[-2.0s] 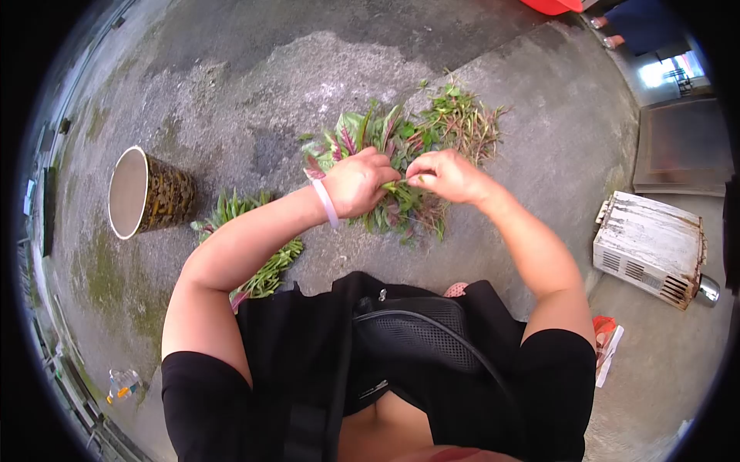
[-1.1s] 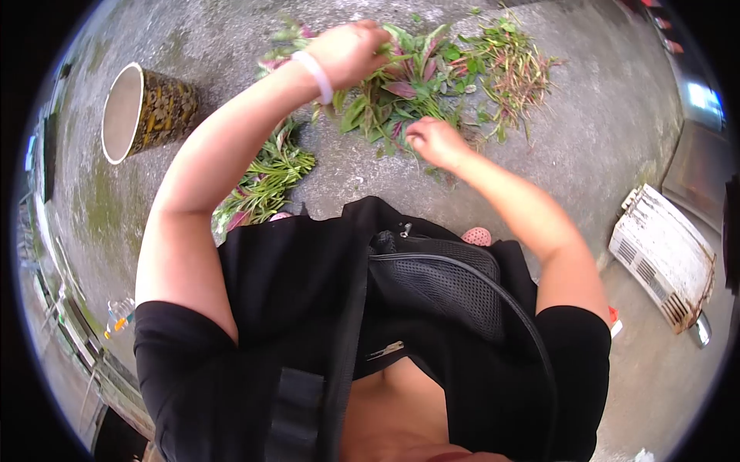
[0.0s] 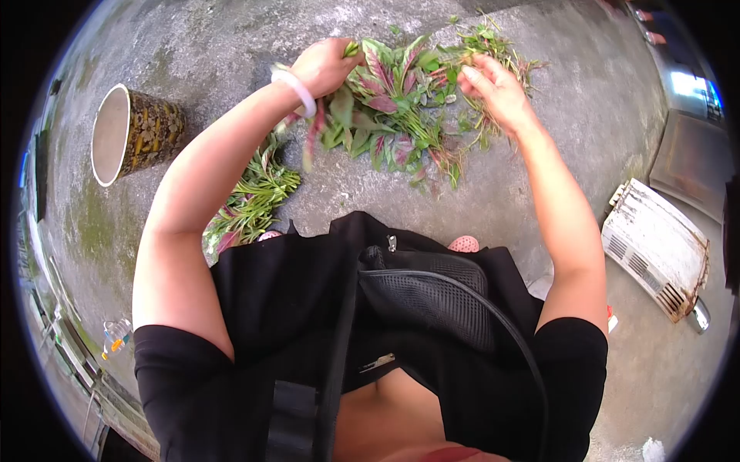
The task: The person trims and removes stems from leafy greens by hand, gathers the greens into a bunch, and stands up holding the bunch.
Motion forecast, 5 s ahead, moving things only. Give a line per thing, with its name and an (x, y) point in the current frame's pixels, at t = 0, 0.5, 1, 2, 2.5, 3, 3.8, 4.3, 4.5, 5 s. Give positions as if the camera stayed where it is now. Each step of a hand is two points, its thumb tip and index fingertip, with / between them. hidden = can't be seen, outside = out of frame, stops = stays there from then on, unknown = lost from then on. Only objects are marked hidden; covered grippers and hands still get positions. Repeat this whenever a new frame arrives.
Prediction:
bunch of green and purple leafy greens: (341, 98) (350, 115) (356, 78) (357, 108) (361, 104) (334, 85) (339, 87) (336, 104) (341, 108) (341, 91)
left hand: (362, 53)/(353, 54) (384, 100)/(379, 91) (389, 106)/(423, 92) (389, 77)/(384, 71) (401, 91)/(415, 77) (396, 88)/(408, 76) (401, 85)/(407, 77) (371, 51)/(364, 60) (378, 71)/(369, 71) (382, 87)/(409, 72)
right hand: (462, 78)/(465, 71) (451, 121)/(452, 121) (437, 92)/(421, 93) (438, 146)/(437, 139) (454, 97)/(454, 95) (432, 98)/(434, 95) (448, 89)/(436, 91) (504, 60)/(501, 55) (484, 97)/(487, 89) (439, 97)/(440, 93)

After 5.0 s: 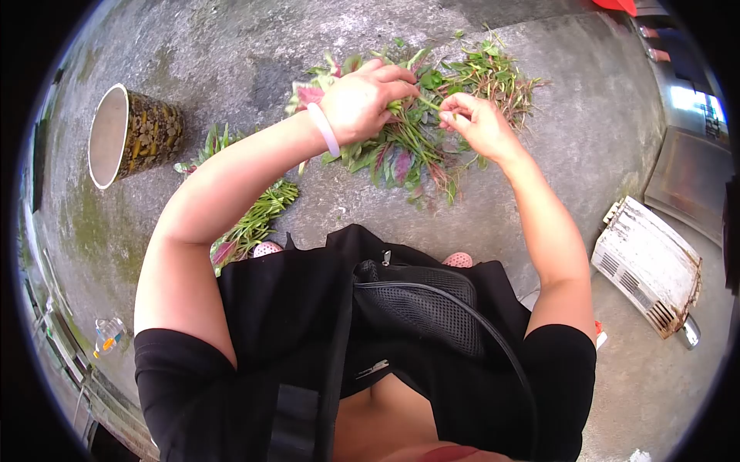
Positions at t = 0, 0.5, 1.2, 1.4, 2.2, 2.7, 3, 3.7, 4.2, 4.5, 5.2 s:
bunch of green and purple leafy greens: (345, 110) (362, 125) (336, 124) (344, 126) (347, 115) (336, 125) (347, 111) (333, 120) (328, 129) (343, 123) (340, 122)
leafy amaranth stalk: hidden (417, 133) (415, 109) (430, 91) hidden hidden hidden hidden hidden hidden hidden
leafy amaranth stalk: hidden hidden hidden hidden hidden hidden hidden (399, 117) (403, 110) (429, 98) hidden
left hand: (387, 107)/(414, 94) (394, 79)/(394, 75) (376, 91)/(373, 78) (379, 97)/(390, 84) (372, 57)/(362, 60) (381, 107)/(388, 95) (397, 104)/(410, 95) (372, 66)/(366, 66) (378, 99)/(376, 89) (397, 107)/(404, 95) (377, 66)/(369, 62)
right hand: (443, 118)/(443, 113) (427, 103)/(425, 107) (445, 139)/(442, 132) (469, 116)/(469, 117) (451, 95)/(449, 92) (428, 156)/(433, 152) (444, 140)/(448, 132) (476, 107)/(480, 93) (446, 139)/(443, 132) (470, 115)/(469, 116) (449, 106)/(447, 96)

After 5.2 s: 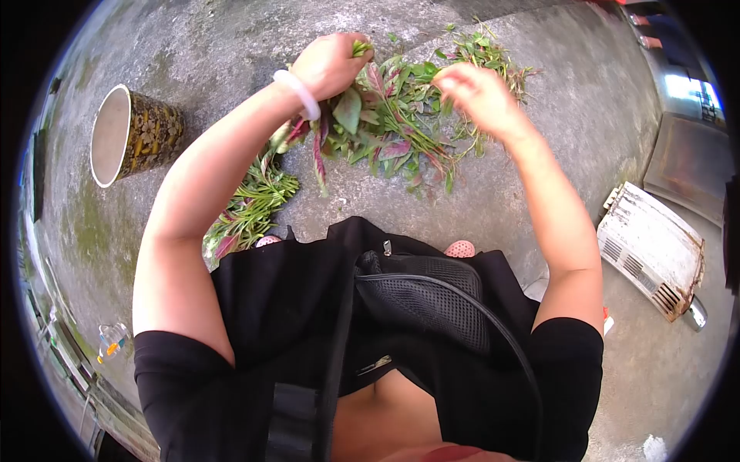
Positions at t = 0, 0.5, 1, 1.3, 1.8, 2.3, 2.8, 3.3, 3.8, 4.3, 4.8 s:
bunch of green and purple leafy greens: (338, 110) (319, 111) (332, 100) (327, 97) (324, 124) (329, 123) (338, 113) (313, 108) (338, 93) (318, 105) (312, 116)
left hand: (371, 55)/(363, 52) (367, 76)/(356, 65) (395, 102)/(407, 90) (383, 89)/(390, 82) (365, 79)/(363, 64) (379, 85)/(382, 75) (395, 97)/(396, 85) (363, 91)/(360, 78) (388, 111)/(394, 100) (352, 49)/(343, 49) (364, 101)/(368, 89)
right hand: (442, 90)/(440, 81) (442, 125)/(436, 122) (440, 112)/(440, 104) (424, 114)/(425, 108) (434, 148)/(429, 139) (454, 113)/(454, 114) (425, 110)/(423, 116) (431, 132)/(430, 124) (419, 116)/(420, 115) (451, 86)/(453, 75) (419, 124)/(417, 124)

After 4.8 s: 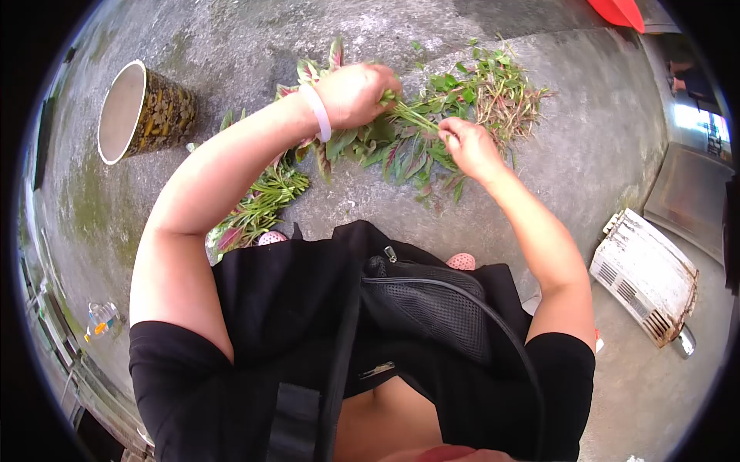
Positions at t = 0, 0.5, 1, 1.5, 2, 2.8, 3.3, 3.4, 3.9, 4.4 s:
bunch of green and purple leafy greens: (341, 118) (361, 85) (345, 103) (372, 117) (285, 41) (243, 156) (249, 149) stops
small bunch of green and purple leafy greens: hidden hidden hidden hidden hidden hidden hidden hidden (395, 85) (409, 79)
left hand: (389, 108)/(394, 96) (407, 124)/(418, 113) (398, 92)/(393, 85) (404, 84)/(399, 77) outside (296, 202)/(284, 166) (303, 105)/(309, 84) (339, 80)/(350, 57) (398, 118)/(399, 110) (402, 80)/(403, 75)
right hand: (438, 136)/(436, 135) (439, 128)/(440, 126) (447, 118)/(449, 122) (429, 121)/(431, 125) (514, 126)/(524, 109) (458, 113)/(449, 100) (464, 124)/(463, 110) (465, 126)/(467, 99) (472, 145)/(474, 136) (507, 105)/(504, 100)

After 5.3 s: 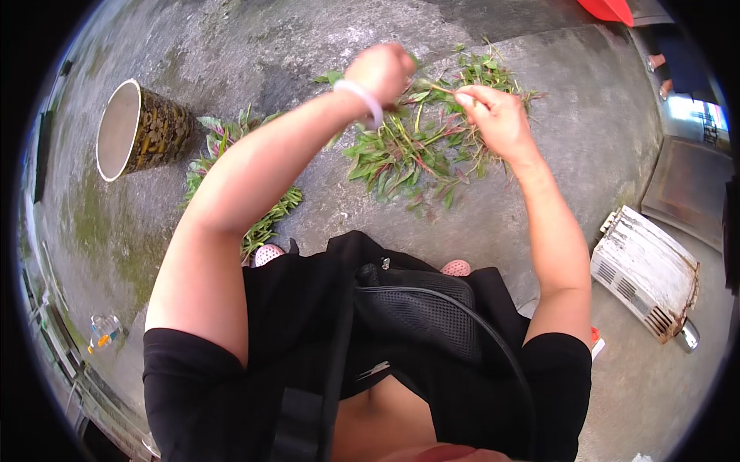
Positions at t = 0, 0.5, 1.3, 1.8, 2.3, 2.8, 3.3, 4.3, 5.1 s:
small bunch of green and purple leafy greens: (376, 92) (337, 110) (372, 115) (336, 104) (338, 112) (349, 110) (354, 88) (346, 104) (313, 105)
left hand: (401, 58)/(395, 65) (376, 75)/(367, 75) (417, 100)/(417, 95) (376, 71)/(368, 69) (364, 85)/(365, 78) (375, 93)/(382, 86) (390, 110)/(407, 97) (373, 86)/(380, 77) (339, 53)/(329, 58)
right hand: (462, 97)/(459, 94) (429, 147)/(432, 146) (489, 88)/(477, 86) (500, 70)/(490, 67) (416, 145)/(417, 139) (417, 133)/(416, 129) (435, 118)/(431, 117) (461, 123)/(459, 118) (488, 91)/(488, 83)

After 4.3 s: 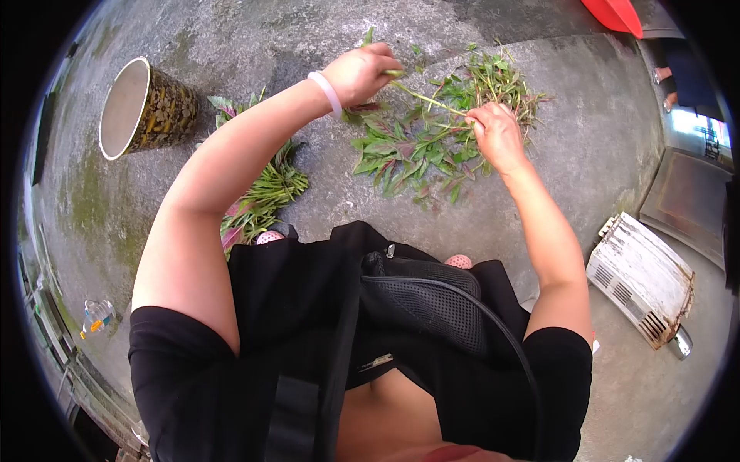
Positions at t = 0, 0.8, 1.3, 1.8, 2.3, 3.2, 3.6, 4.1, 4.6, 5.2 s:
small bunch of green and purple leafy greens: (361, 92) (327, 92) (348, 108) (371, 116) (387, 125) (379, 101) (415, 143) (415, 124) (412, 141) (359, 81)
leafy amaranth stalk: hidden (418, 127) (418, 127) (449, 111) (446, 106) hidden hidden hidden hidden hidden
left hand: (391, 76)/(398, 68) (358, 42)/(347, 46) (386, 75)/(378, 69) (417, 90)/(417, 83) (438, 109)/(442, 104) (413, 72)/(406, 75) (455, 103)/(456, 95) (436, 62)/(441, 64) (450, 97)/(451, 102) (386, 34)/(389, 38)
right hand: (473, 119)/(472, 114) (501, 90)/(501, 83) (463, 128)/(458, 123) (503, 119)/(499, 120) (480, 110)/(470, 106) (487, 90)/(476, 90) (489, 82)/(476, 83) (491, 78)/(485, 77) (463, 80)/(460, 85) (508, 100)/(525, 87)

